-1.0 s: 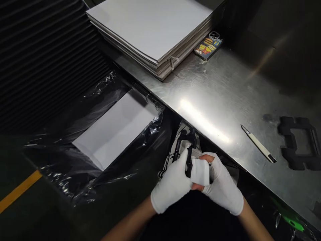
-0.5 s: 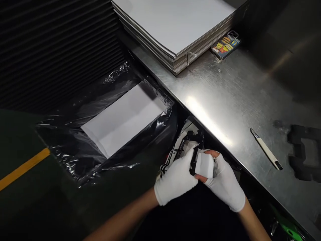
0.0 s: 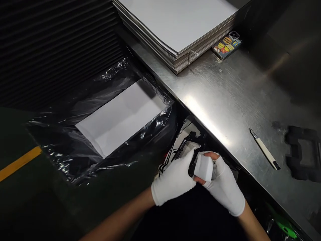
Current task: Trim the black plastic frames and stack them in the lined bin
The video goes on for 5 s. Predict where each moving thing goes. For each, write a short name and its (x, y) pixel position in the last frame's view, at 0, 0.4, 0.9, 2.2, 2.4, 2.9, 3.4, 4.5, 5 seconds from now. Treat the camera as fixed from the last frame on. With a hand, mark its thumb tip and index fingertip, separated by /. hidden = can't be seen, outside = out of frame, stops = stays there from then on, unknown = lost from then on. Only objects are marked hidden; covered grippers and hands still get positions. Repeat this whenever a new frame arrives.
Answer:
black plastic frame: (191, 151) (191, 151) (194, 153) (195, 145) (191, 150) (192, 152) (191, 159) (138, 111) (137, 98)
white sponge block: (204, 167) (207, 166) (210, 165) (198, 173) (203, 167) (207, 162) (229, 153) (239, 150) (238, 149)
left hand: (197, 179)/(197, 149) (194, 176)/(200, 149) (195, 177)/(200, 145) (193, 176)/(190, 142) (191, 174)/(190, 142) (192, 173)/(191, 143) (191, 183)/(190, 143) (128, 101)/(125, 101) (145, 106)/(141, 103)
right hand: (194, 183)/(200, 162) (196, 173)/(205, 156) (201, 174)/(210, 149) (191, 177)/(193, 155) (193, 174)/(195, 154) (195, 174)/(198, 153) (213, 160)/(227, 140) (228, 153)/(246, 137) (227, 152)/(242, 138)

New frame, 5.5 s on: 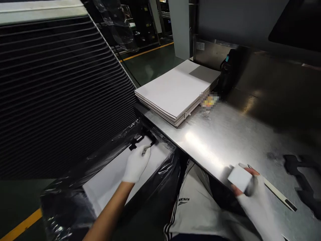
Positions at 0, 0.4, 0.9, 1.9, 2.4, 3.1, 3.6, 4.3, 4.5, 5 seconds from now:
black plastic frame: (307, 182) (307, 182) outside (253, 204) (218, 212) (226, 216) (226, 215) (213, 214) (213, 215) (212, 217)
white sponge block: (240, 178) (204, 117) stops
cream-handled trimming knife: (275, 191) (275, 191) (275, 191) (265, 172) (247, 199) (221, 237) (224, 237) outside outside outside
left hand: (150, 150)/(151, 147) (207, 209)/(210, 208) (216, 137)/(218, 133) unknown
right hand: (232, 181)/(241, 169) (210, 137)/(219, 122) (299, 189)/(307, 179) (264, 179)/(260, 176) unknown

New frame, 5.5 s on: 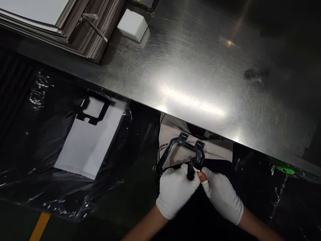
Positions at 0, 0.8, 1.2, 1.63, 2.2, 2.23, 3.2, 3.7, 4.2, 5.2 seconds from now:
black plastic frame: (181, 157) (191, 159) (189, 159) (189, 159) (186, 159) (186, 159) (169, 149) (235, 94) stops
cream-handled trimming knife: (198, 171) (194, 167) (198, 169) (196, 167) (200, 176) (201, 176) (216, 158) (211, 124) (210, 125) (210, 122)
left hand: (193, 170)/(186, 175) (197, 183)/(193, 181) (196, 185)/(192, 179) (196, 186)/(194, 177) (191, 190)/(191, 176) (191, 190)/(191, 175) (157, 196)/(158, 190) (222, 123)/(219, 126) (227, 123)/(223, 127) (226, 126)/(222, 127)
right hand: (199, 172)/(200, 182) (194, 168)/(197, 178) (198, 170)/(203, 181) (195, 169)/(199, 176) (195, 174)/(185, 172) (195, 174)/(185, 172) (216, 162)/(209, 148) (213, 128)/(211, 116) (213, 125)/(211, 121) (216, 124)/(213, 121)

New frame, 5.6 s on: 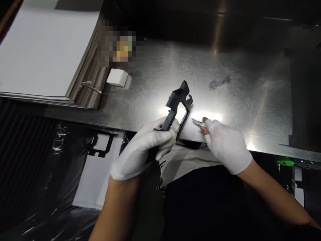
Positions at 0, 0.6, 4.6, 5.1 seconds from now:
black plastic frame: (176, 114) (151, 137) hidden (309, 178)
cream-handled trimming knife: (200, 125) (215, 112) stops
left hand: (173, 135)/(175, 138) (100, 165)/(121, 162) unknown
right hand: (203, 127)/(206, 126) (184, 124)/(169, 119) unknown

